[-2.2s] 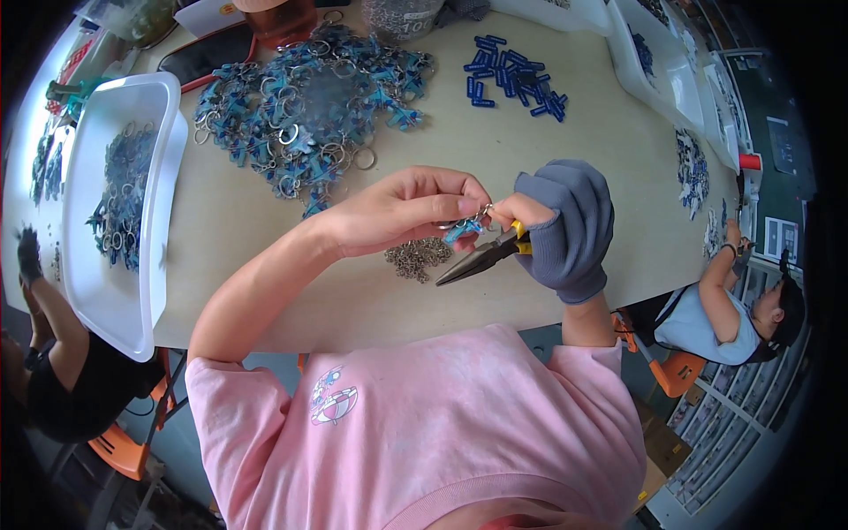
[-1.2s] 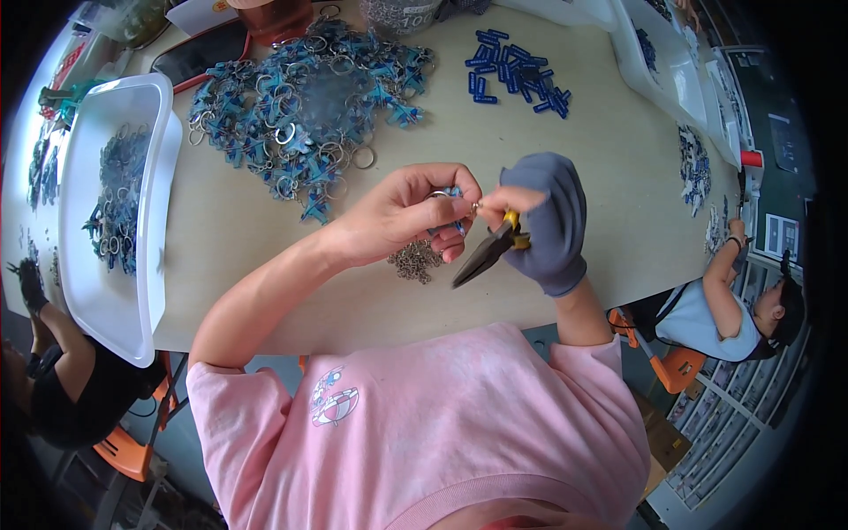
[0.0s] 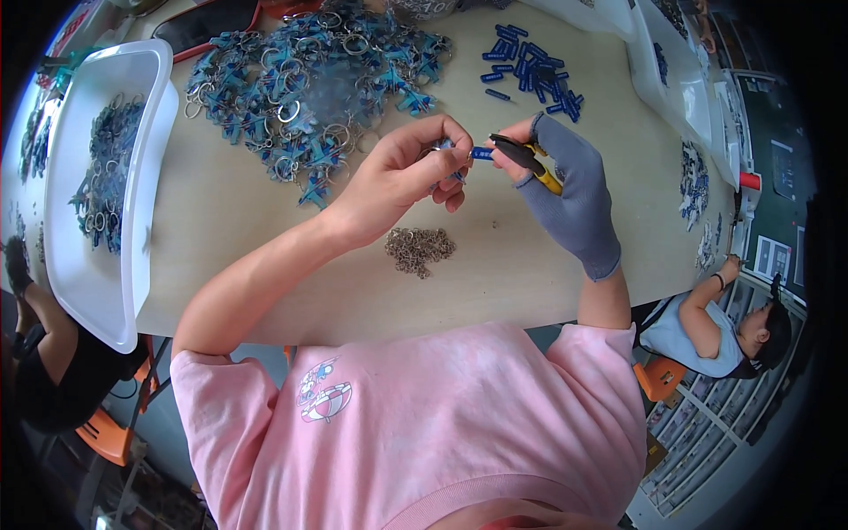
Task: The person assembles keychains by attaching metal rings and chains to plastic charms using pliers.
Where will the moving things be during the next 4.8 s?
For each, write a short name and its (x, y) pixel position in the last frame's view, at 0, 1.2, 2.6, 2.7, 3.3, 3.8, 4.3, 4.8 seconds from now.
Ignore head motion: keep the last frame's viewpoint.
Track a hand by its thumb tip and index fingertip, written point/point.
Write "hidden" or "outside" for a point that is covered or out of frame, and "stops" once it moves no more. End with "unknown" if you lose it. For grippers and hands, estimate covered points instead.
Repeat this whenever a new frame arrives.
yellow-handled pliers: (525, 158) (433, 183) (441, 187) (445, 185) (519, 220) (557, 208) (533, 154) (530, 163)
keychain with blue charm: (452, 159) (372, 173) (386, 179) (385, 175) hidden hidden hidden hidden
blue rectangular tag: (482, 154) (411, 135) (405, 132) (407, 126) hidden hidden hidden hidden
keychain with blue charm: hidden hidden hidden hidden hidden (452, 89) (477, 174) (472, 180)
left hand: (459, 150)/(465, 162) (383, 168)/(376, 151) (395, 171)/(383, 148) (391, 168)/(379, 145) (345, 135)/(359, 81) (448, 111)/(460, 79) (476, 135)/(485, 137) (471, 185)/(486, 123)
right hand: (504, 162)/(507, 143) (446, 223)/(456, 177) (480, 202)/(481, 162) (481, 201)/(481, 159) (503, 229)/(517, 208) (528, 221)/(529, 217) (503, 162)/(507, 152) (496, 171)/(498, 157)

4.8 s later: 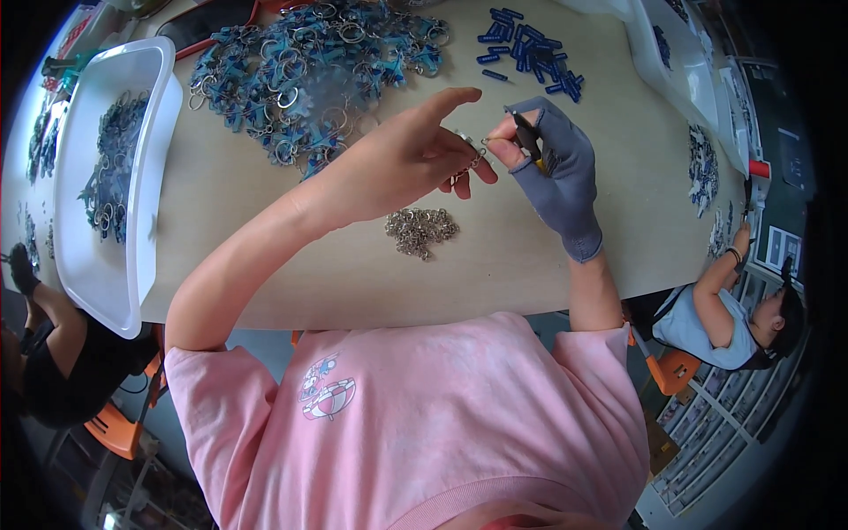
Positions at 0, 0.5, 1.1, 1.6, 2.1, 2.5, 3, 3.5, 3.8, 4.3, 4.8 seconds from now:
yellow-handled pliers: (529, 138) (546, 167) (530, 190) (516, 156) (499, 131) (525, 77) (556, 122) (544, 127) (547, 131) (541, 128) (531, 129)
keychain with blue charm: (470, 156) (488, 151) (491, 154) (463, 150) (473, 161) (458, 158) (469, 141) (475, 136) (473, 133) stops
blue rectangular tag: hidden hidden hidden hidden hidden hidden (514, 124) (501, 123) (494, 120) (496, 115) (486, 115)
left hand: (469, 160)/(483, 100) (481, 152)/(494, 108) (490, 157)/(500, 118) (468, 162)/(495, 125) (459, 168)/(477, 155) (451, 159)/(461, 147) (455, 142)/(465, 127) (465, 138)/(468, 124) (465, 138)/(467, 124) (465, 133)/(465, 118) (463, 135)/(457, 119)
right hand: (494, 147)/(496, 133) (503, 151)/(507, 136) (507, 159)/(504, 149) (501, 169)/(511, 154) (489, 151)/(488, 166) (508, 80)/(518, 65) (517, 125)/(513, 120) (505, 125)/(509, 122) (503, 122)/(503, 120) (499, 120)/(509, 125) (489, 118)/(503, 129)

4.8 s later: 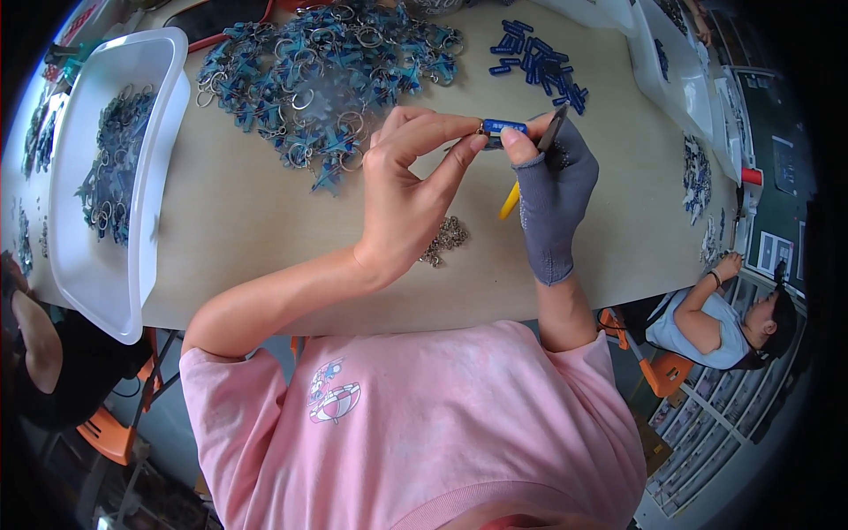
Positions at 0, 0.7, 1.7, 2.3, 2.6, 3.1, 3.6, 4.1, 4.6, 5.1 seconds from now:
yellow-handled pliers: (546, 143) (541, 129) (528, 154) (520, 155) (516, 184) (518, 207) (556, 180) (559, 168) (558, 172) (565, 167)
keychain with blue charm: (486, 140) (488, 146) (485, 150) (483, 152) (476, 147) (479, 165) (485, 167) (490, 174) (483, 177) (485, 168)
blue rectangular tag: (504, 127) (502, 131) (500, 140) (496, 137) (505, 144) (508, 163) (521, 165) (521, 163) (519, 167) (530, 145)
left hand: (480, 146)/(475, 130) (475, 144)/(471, 129) (473, 141)/(457, 131) (475, 136)/(443, 131) (476, 142)/(482, 128) (486, 153)/(495, 155) (490, 162)/(494, 157) (495, 165)/(499, 164) (492, 165)/(497, 167) (489, 159)/(494, 155)
right hand: (507, 131)/(518, 142) (508, 124)/(513, 138) (503, 149)/(517, 145) (497, 156)/(518, 144) (516, 159)/(524, 157) (529, 175)/(524, 176) (525, 183)/(535, 179) (527, 175)/(539, 184) (524, 179)/(541, 186) (534, 156)/(539, 168)

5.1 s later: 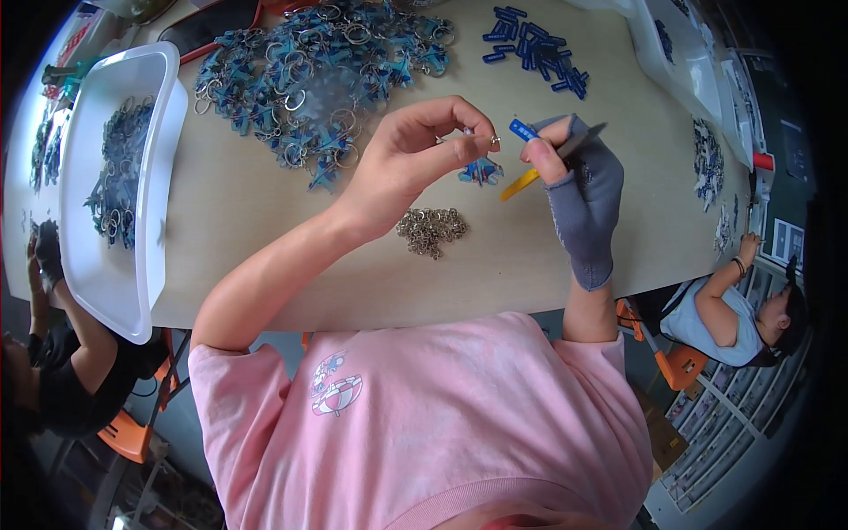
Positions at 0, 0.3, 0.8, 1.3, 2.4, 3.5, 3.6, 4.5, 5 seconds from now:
yellow-handled pliers: (562, 152) (553, 161) (554, 153) (529, 180) (546, 180) (525, 217) (532, 218) (568, 120) (550, 141)
keychain with blue charm: (477, 158) (477, 158) (473, 158) (472, 158) (470, 170) (468, 183) (468, 186) (465, 140) (451, 174)
blue rectangular tag: (523, 131) (509, 149) (511, 145) (503, 147) (513, 159) (505, 172) (504, 174) (469, 104) (474, 152)
left hand: (480, 148)/(486, 143) (481, 146)/(489, 147) (488, 151)/(488, 150) (476, 129)/(489, 138) (490, 168)/(488, 154) (488, 173)/(491, 178) (488, 177)/(491, 175) (475, 128)/(468, 124) (462, 164)/(458, 160)
right hand: (528, 143)/(535, 156) (515, 160)/(526, 168) (520, 151)/(538, 167) (501, 166)/(529, 160) (513, 168)/(538, 160) (498, 198)/(529, 180) (500, 193)/(529, 180) (535, 126)/(552, 109) (551, 169)/(551, 126)

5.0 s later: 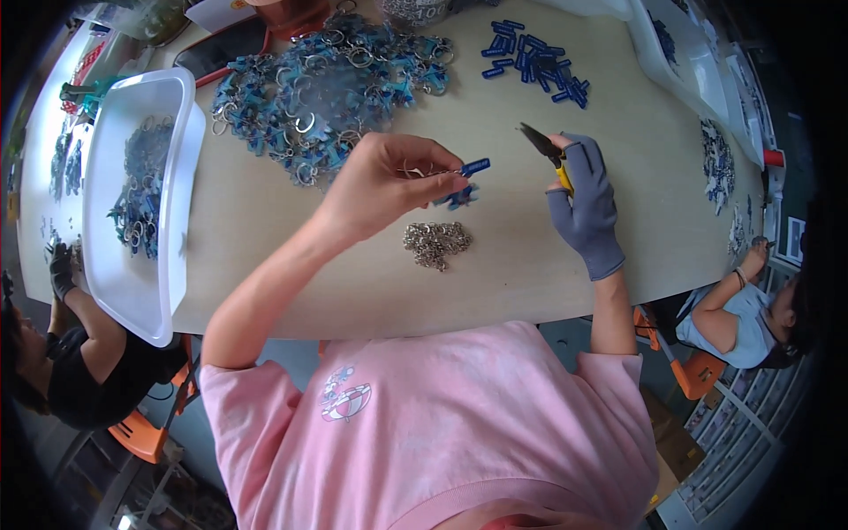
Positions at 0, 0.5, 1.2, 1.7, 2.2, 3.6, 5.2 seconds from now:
yellow-handled pliers: (553, 152) (521, 191) (517, 198) (531, 189) (532, 194) (574, 152) (488, 147)
keychain with blue charm: (453, 189) (449, 224) (447, 227) (457, 197) (463, 194) (114, 208) hidden
blue rectangular tag: (474, 167) (475, 198) (480, 203) (487, 173) (500, 172) hidden hidden
left hand: (463, 179)/(461, 175) (464, 220)/(459, 211) (460, 219)/(456, 206) (471, 197)/(464, 189) (475, 191)/(465, 185) (118, 213)/(103, 193) (262, 4)/outside
right hand: (555, 180)/(552, 137) (550, 199)/(525, 162) (544, 194)/(531, 175) (550, 190)/(547, 175) (551, 202)/(550, 179) (570, 165)/(576, 149) (488, 166)/(487, 144)

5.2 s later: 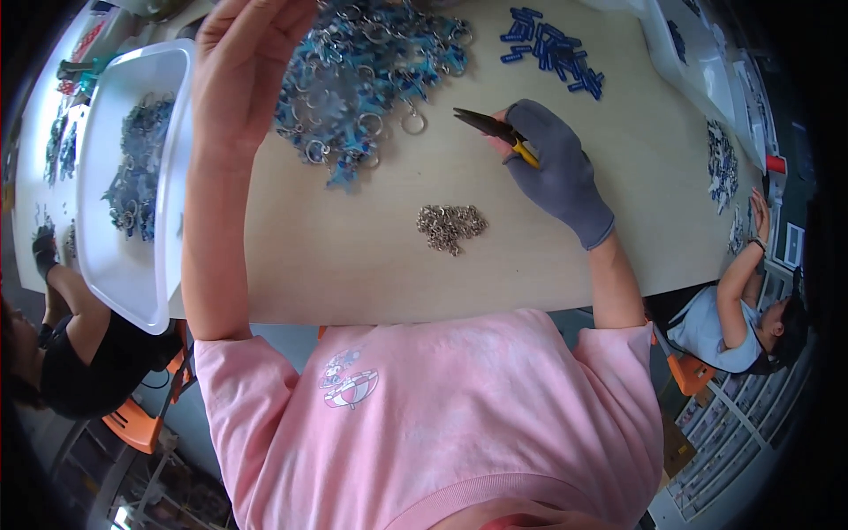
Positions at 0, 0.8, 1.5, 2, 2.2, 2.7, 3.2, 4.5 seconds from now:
yellow-handled pliers: (504, 131) (537, 150) (585, 142) (575, 81) (541, 57) (559, 97) (503, 108) (549, 195)
keychain with blue charm: hidden (386, 61) (405, 61) (422, 84) (426, 92) (441, 78) (475, 67) (527, 147)
left hand: outside (357, 28)/(387, 21) (376, 39)/(406, 29) (415, 56)/(430, 60) (420, 62)/(436, 64) (430, 49)/(443, 58) (470, 48)/(479, 53) (527, 134)/(527, 135)
right hand: (502, 150)/(503, 128) (525, 160)/(535, 141) (564, 149)/(557, 129) (559, 86)/(563, 76) (531, 63)/(546, 48) (525, 97)/(518, 88) (488, 110)/(490, 51) (547, 158)/(548, 147)

